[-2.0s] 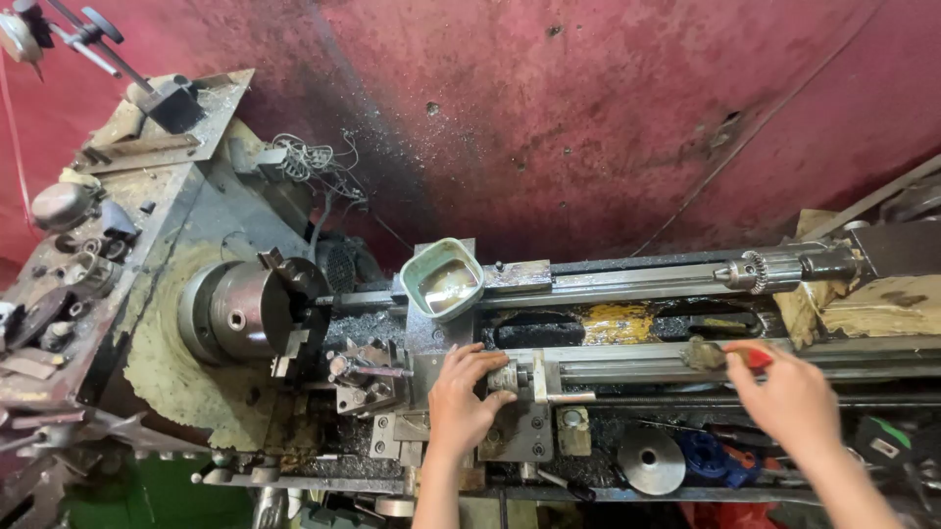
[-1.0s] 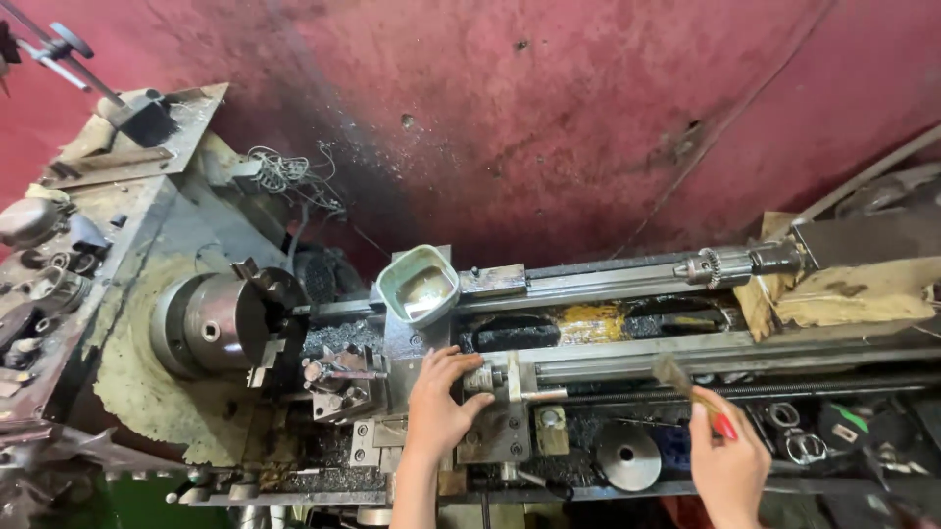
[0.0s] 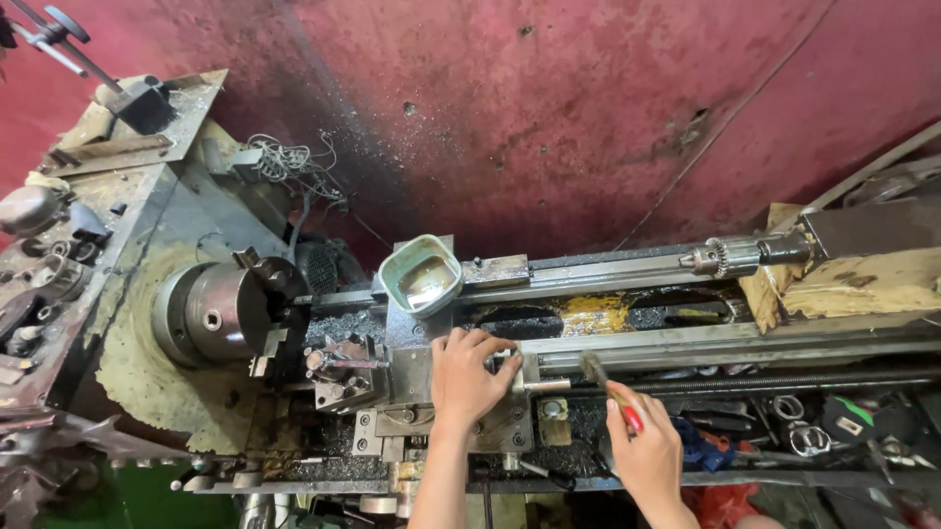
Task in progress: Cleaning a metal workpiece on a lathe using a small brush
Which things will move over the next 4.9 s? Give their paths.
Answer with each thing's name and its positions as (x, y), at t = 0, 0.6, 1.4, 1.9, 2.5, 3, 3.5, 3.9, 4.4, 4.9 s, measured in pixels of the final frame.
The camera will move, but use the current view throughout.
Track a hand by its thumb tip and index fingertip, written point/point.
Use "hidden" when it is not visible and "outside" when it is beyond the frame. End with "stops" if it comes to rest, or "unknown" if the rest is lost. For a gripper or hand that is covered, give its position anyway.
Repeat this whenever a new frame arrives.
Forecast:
small red-handled brush: (613, 392) (681, 391) (675, 390) (673, 387) (582, 401) (661, 395) (535, 412) (587, 381) (559, 405) (619, 375)
metal lathe slide crank handle: (537, 381) (532, 382) (534, 383) (531, 366) stops
left hand: (519, 354)/(512, 347) (542, 383)/(511, 323) (540, 397)/(517, 336) (534, 376)/(520, 363) (526, 375)/(512, 358) stops
right hand: (611, 407)/(607, 386) (684, 403)/(680, 383) (676, 399)/(671, 383) (674, 398)/(670, 381) (581, 410)/(576, 391) (667, 407)/(666, 387) (534, 420)/(526, 409) (584, 384)/(580, 372) (557, 406)/(548, 399) (628, 383)/(620, 372)

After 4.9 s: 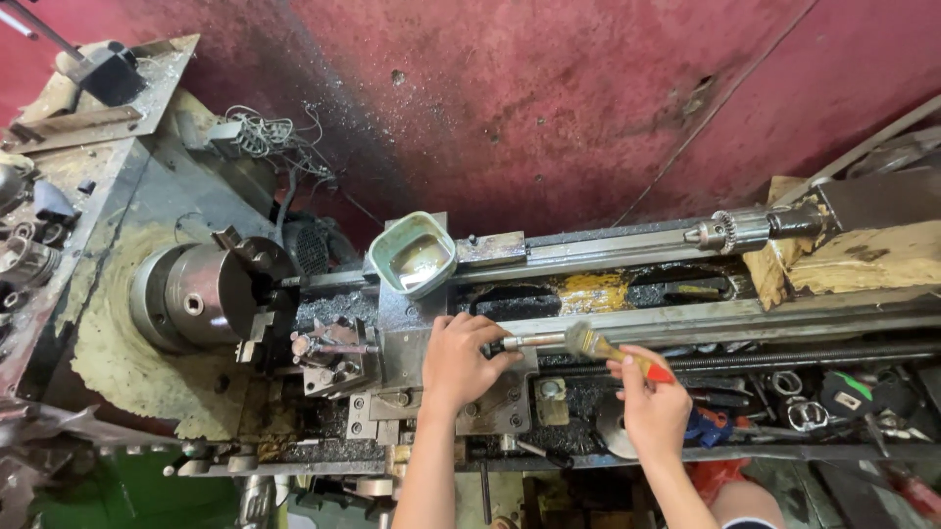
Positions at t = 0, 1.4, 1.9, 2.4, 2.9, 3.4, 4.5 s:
small red-handled brush: (619, 354) (601, 375) (701, 365) (587, 384) (710, 369) (781, 347) (571, 350)
right hand: (629, 362)/(621, 350) (599, 387)/(596, 369) (704, 373)/(702, 362) (587, 394)/(582, 375) (717, 378)/(714, 361) (784, 355)/(782, 339) (569, 365)/(569, 343)

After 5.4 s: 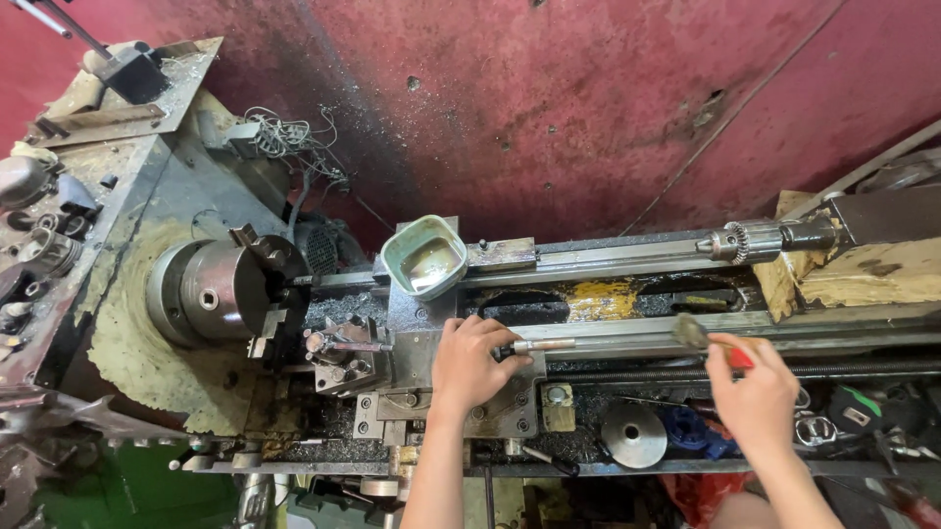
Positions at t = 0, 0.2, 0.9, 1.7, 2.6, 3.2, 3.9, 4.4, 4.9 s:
small red-handled brush: (713, 344) (727, 342) (587, 347) (796, 340) (653, 356) (771, 332) (591, 350) (577, 358) (673, 333)
right hand: (714, 350)/(711, 340) (731, 349)/(725, 339) (587, 355)/(581, 345) (805, 344)/(798, 333) (646, 366)/(646, 349) (768, 339)/(773, 327) (584, 361)/(588, 344) (574, 368)/(571, 353) (672, 335)/(670, 330)

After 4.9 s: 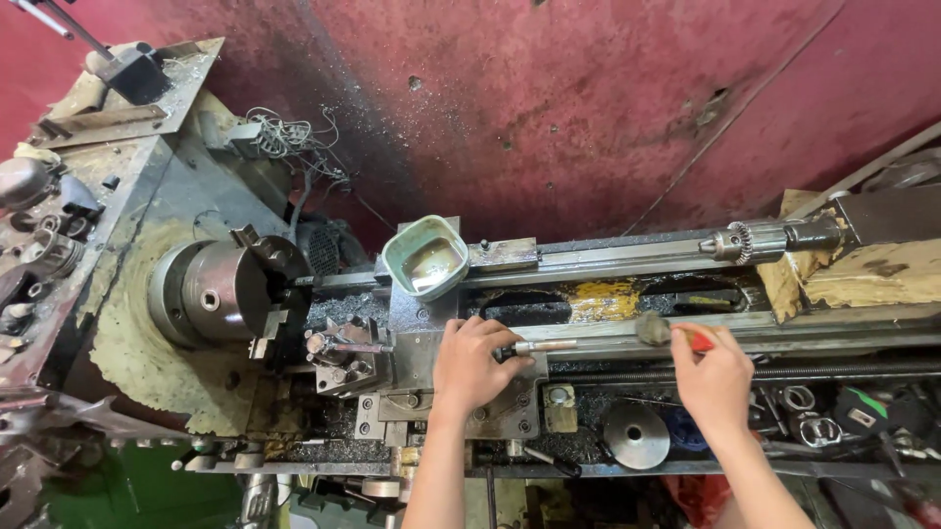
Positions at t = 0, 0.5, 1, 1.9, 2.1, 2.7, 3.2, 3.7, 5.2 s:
small red-handled brush: (676, 335) (576, 329) (649, 330) (592, 348) (640, 345) (791, 341) (749, 346) (735, 339) (607, 351)
right hand: (675, 336)/(674, 332) (578, 334)/(571, 329) (651, 329)/(652, 327) (595, 355)/(589, 345) (643, 351)/(637, 341) (794, 344)/(789, 335) (745, 349)/(749, 337) (740, 343)/(733, 337) (604, 361)/(600, 347)

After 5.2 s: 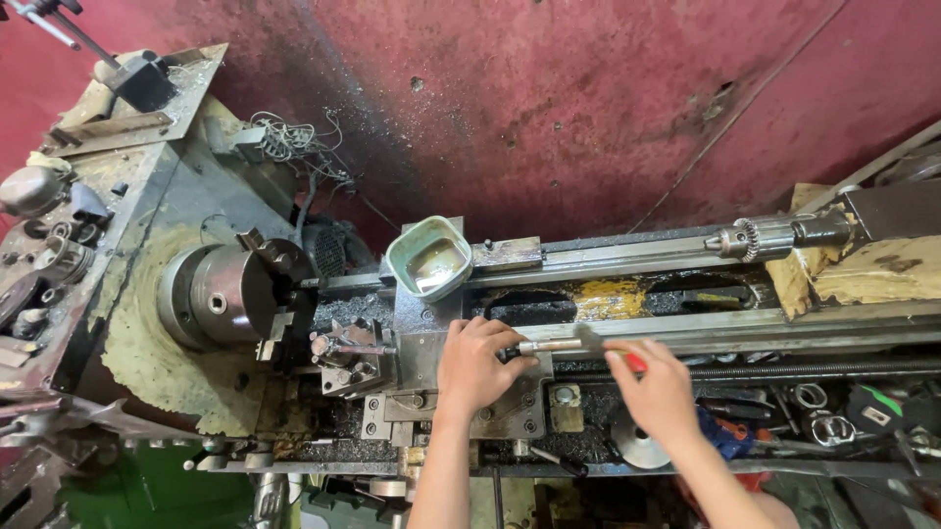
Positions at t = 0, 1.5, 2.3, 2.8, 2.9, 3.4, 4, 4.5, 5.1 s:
small red-handled brush: (612, 350) (648, 350) (554, 326) (647, 332) (653, 329) (581, 332) (626, 336) (632, 338) (612, 336)
right hand: (608, 360)/(605, 345) (645, 367)/(639, 352) (555, 327)/(550, 319) (652, 336)/(645, 332) (656, 334)/(649, 330) (585, 339)/(576, 335) (626, 345)/(617, 337) (635, 344)/(629, 342) (613, 342)/(606, 338)

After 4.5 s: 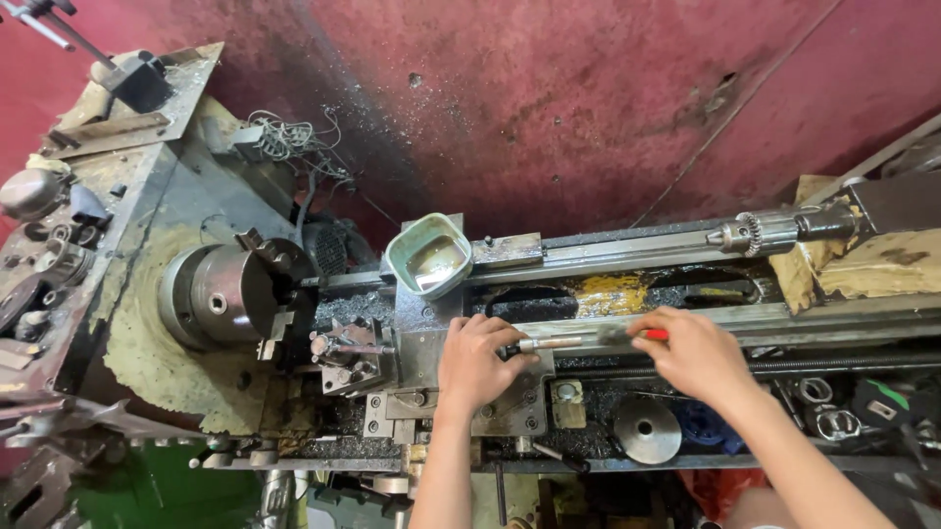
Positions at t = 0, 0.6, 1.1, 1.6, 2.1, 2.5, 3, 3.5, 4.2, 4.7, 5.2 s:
small red-handled brush: (632, 335) (612, 334) (661, 320) (660, 333) (822, 319) (729, 328) (728, 323) (713, 325) (622, 322) (654, 321) (728, 322)
right hand: (636, 342)/(629, 339) (613, 340)/(607, 336) (663, 323)/(651, 317) (657, 336)/(651, 333) (820, 324)/(814, 318) (735, 336)/(732, 327) (727, 324)/(721, 317) (708, 326)/(711, 323) (622, 319)/(618, 320) (653, 320)/(654, 317) (723, 322)/(730, 321)

